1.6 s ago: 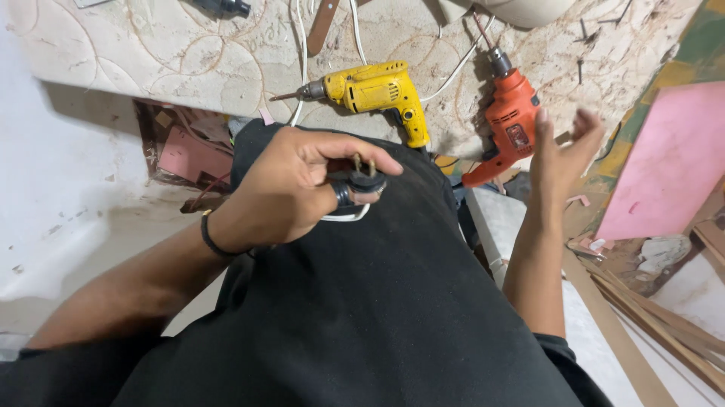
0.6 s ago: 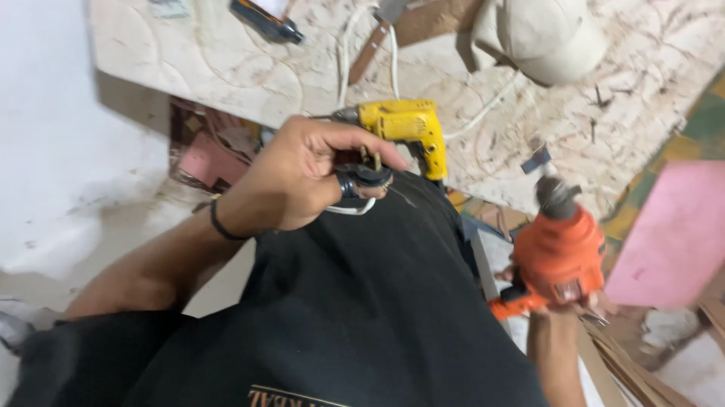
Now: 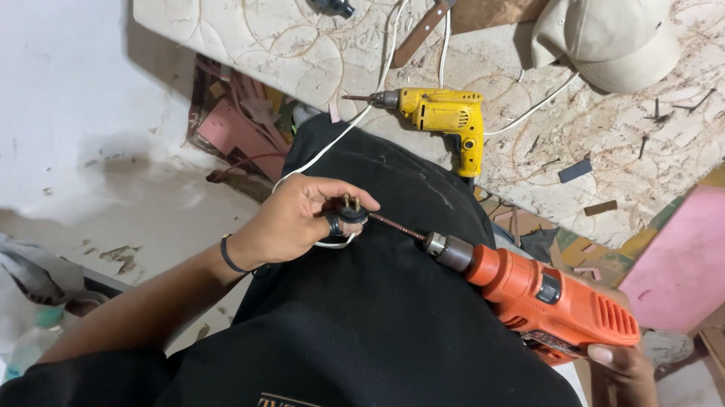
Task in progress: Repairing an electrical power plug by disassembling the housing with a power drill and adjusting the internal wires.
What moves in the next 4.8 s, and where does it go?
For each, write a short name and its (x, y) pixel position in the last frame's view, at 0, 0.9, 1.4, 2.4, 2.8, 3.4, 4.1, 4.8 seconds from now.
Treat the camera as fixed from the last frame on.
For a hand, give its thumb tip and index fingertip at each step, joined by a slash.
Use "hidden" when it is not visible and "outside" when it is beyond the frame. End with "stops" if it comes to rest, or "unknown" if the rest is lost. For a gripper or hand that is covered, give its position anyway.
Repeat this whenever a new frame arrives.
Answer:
orange power drill: (538, 296) (527, 301) (520, 301) (507, 292) (509, 289) (500, 298) (490, 292) (498, 297)
black plug with white cord: (352, 214) (351, 215) (350, 209) (349, 196) (351, 187) (362, 180) (357, 173) (364, 171)
left hand: (360, 229)/(371, 204) (330, 230)/(371, 212) (334, 225)/(373, 205) (343, 217)/(376, 193) (356, 203)/(379, 186) (357, 145)/(371, 191) (344, 138)/(363, 172) (351, 138)/(367, 173)
right hand: (621, 329)/(576, 261) (593, 372)/(554, 282) (580, 368)/(543, 274) (559, 365)/(527, 266) (553, 361)/(536, 269) (541, 382)/(528, 277) (531, 365)/(472, 283) (508, 349)/(446, 287)

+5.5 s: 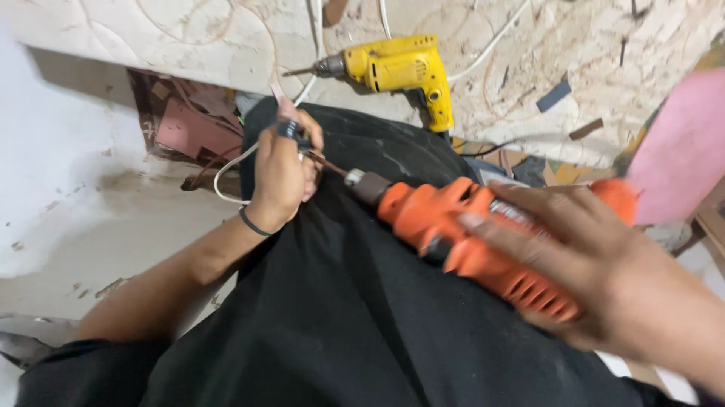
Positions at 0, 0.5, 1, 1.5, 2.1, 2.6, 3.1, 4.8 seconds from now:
orange power drill: (476, 232) (540, 96) (554, 77) stops
black plug with white cord: (304, 141) (341, 184) (419, 204) (528, 232) (534, 271) (505, 284) (507, 297) hidden
left hand: (272, 100)/(310, 139) (331, 210)/(358, 117) (475, 201)/(490, 41) (436, 257)/(456, 230) (452, 263)/(473, 256) (476, 266)/(476, 257) (468, 285)/(474, 259) (286, 45)/(272, 57)
right hand: (535, 283)/(477, 213) (557, 133)/(559, 92) (427, 217)/(444, 142) (517, 266)/(556, 185) (522, 296)/(574, 231) (531, 351)/(528, 231) (530, 320)/(498, 242) unknown

